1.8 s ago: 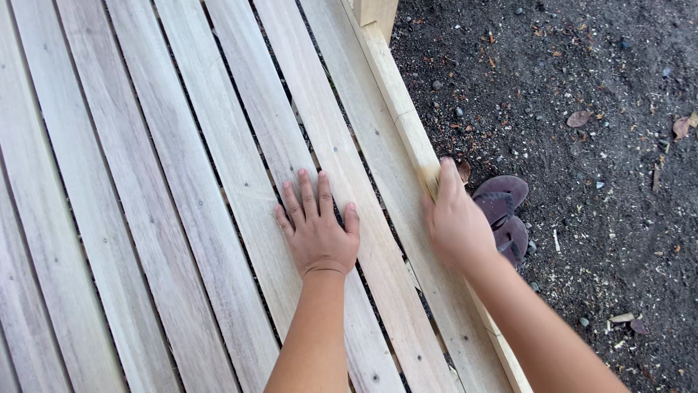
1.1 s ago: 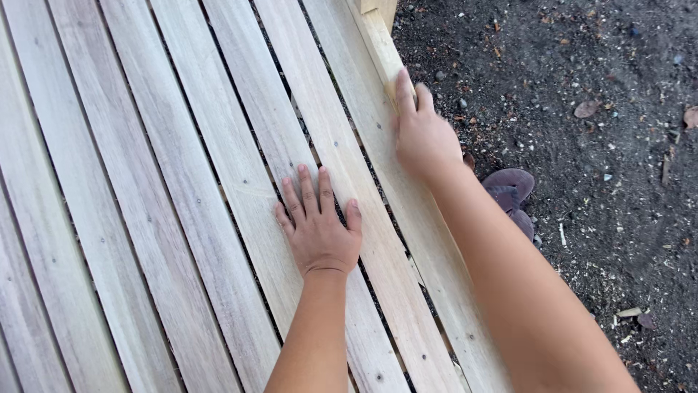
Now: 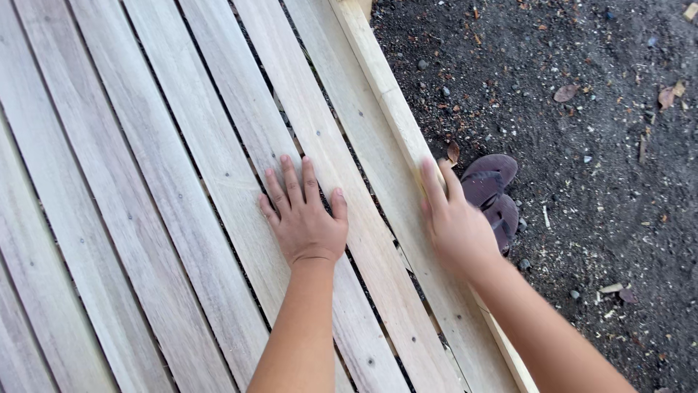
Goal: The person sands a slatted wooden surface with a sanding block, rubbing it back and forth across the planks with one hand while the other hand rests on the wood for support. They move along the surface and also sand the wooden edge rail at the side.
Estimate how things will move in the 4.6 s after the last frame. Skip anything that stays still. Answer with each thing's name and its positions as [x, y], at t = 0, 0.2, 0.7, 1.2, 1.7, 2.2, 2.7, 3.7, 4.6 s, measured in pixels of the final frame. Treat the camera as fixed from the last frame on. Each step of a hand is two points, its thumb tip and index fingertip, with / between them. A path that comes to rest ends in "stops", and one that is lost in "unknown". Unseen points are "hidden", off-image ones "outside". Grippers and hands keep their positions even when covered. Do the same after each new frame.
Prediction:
tan folded sandpaper: [423, 184] [452, 239] [376, 84] [431, 194] [398, 133] [397, 122] [421, 176] [441, 215] [459, 253]
right hand: [425, 203]/[430, 161] [450, 257]/[459, 212] [376, 106]/[380, 57] [433, 217]/[439, 174] [402, 159]/[408, 113] [398, 147]/[407, 102] [422, 199]/[432, 155] [439, 235]/[451, 190] [452, 266]/[463, 221]

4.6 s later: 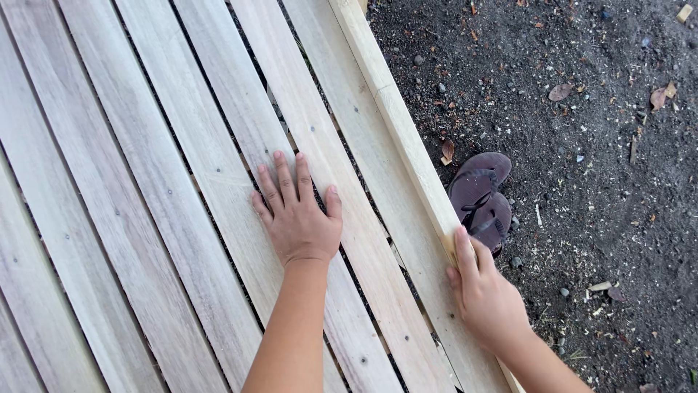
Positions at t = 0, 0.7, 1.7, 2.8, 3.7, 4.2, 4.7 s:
tan folded sandpaper: [453, 251] [373, 72] [403, 228] [380, 230] [365, 209] [360, 175] [420, 249]
left hand: [331, 188]/[297, 154] [334, 186]/[300, 152] [382, 229]/[370, 205] [320, 223]/[291, 192] stops
right hand: [445, 264]/[457, 219] [372, 92]/[385, 42] [397, 214]/[408, 167] [400, 266]/[382, 226] [349, 250]/[335, 215] [337, 208]/[345, 159] [419, 280]/[406, 235]

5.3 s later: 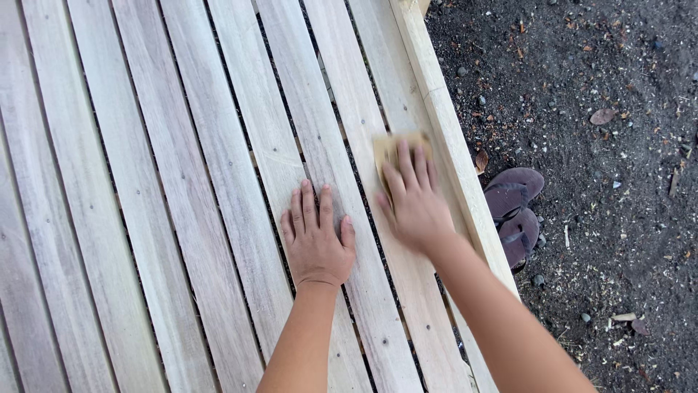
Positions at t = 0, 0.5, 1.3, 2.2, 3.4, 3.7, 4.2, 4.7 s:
tan folded sandpaper: [404, 167] [409, 154] [397, 132] [399, 121] [458, 274] [407, 110] [467, 286] [404, 92]
right hand: [374, 190]/[385, 155] [382, 179]/[392, 137] [368, 158]/[377, 116] [360, 139]/[379, 95] [426, 303]/[435, 255] [370, 133]/[384, 88] [436, 316]/[447, 267] [368, 113]/[380, 69]

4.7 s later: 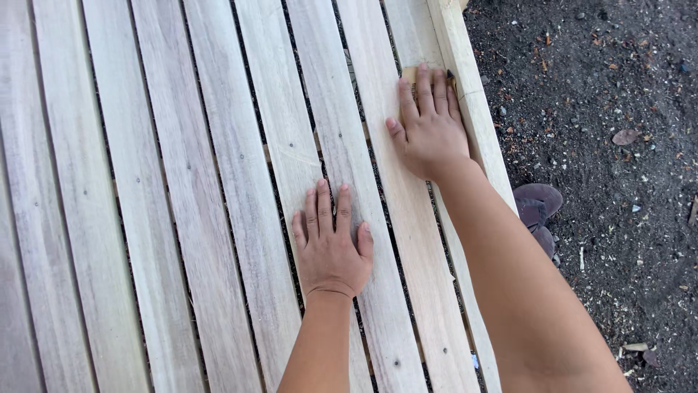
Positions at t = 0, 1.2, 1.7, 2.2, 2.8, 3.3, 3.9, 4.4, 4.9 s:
tan folded sandpaper: [428, 96] [475, 281] [437, 149] [449, 181] [480, 287] [431, 112] [443, 153] [437, 134] [441, 167]
right hand: [388, 115]/[404, 70] [436, 307]/[451, 255] [394, 172]/[415, 123] [411, 203]/[426, 155] [440, 315]/[456, 263] [388, 130]/[407, 84] [395, 175]/[422, 125] [410, 182]/[425, 139] [425, 201]/[430, 172]

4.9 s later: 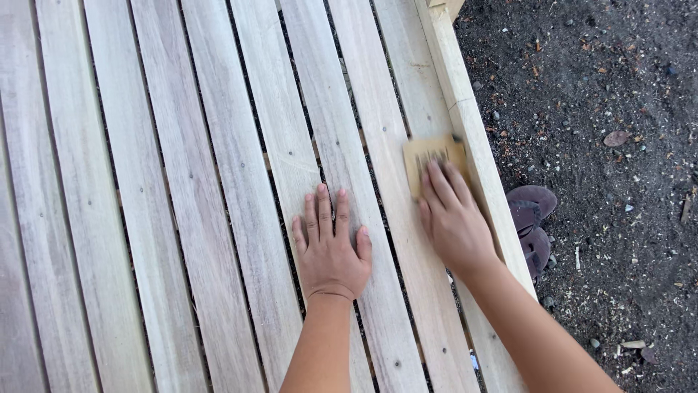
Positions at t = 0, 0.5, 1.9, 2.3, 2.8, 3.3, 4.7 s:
tan folded sandpaper: [436, 170] [438, 165] [480, 300] [425, 105] [480, 286] [425, 102] [463, 244]
right hand: [421, 204]/[426, 176] [408, 193]/[417, 153] [447, 330]/[453, 280] [388, 125]/[400, 84] [445, 316]/[456, 266] [382, 121]/[398, 79] [425, 266]/[440, 217]

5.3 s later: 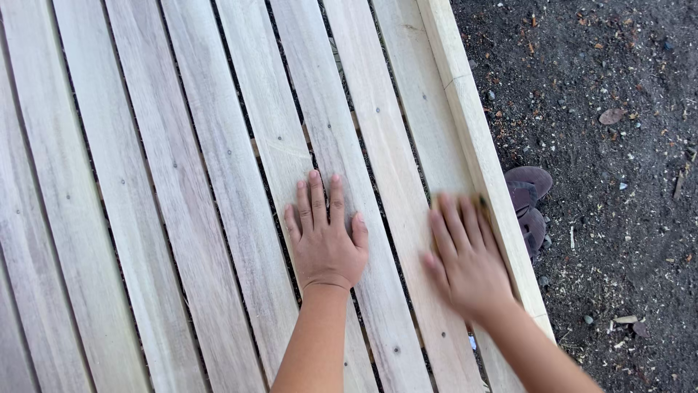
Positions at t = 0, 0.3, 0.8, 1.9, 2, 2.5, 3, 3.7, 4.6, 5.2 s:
tan folded sandpaper: [459, 225] [460, 224] [433, 138] [470, 258] [479, 286] [411, 59] [437, 287] [429, 253] [425, 242] [378, 70]
right hand: [425, 251]/[436, 203] [422, 250]/[435, 201] [394, 158]/[407, 112] [434, 290]/[447, 237] [444, 318]/[454, 266] [369, 74]/[385, 28] [403, 324]/[410, 273] [399, 291]/[404, 243] [396, 276]/[399, 227] [337, 97]/[348, 55]

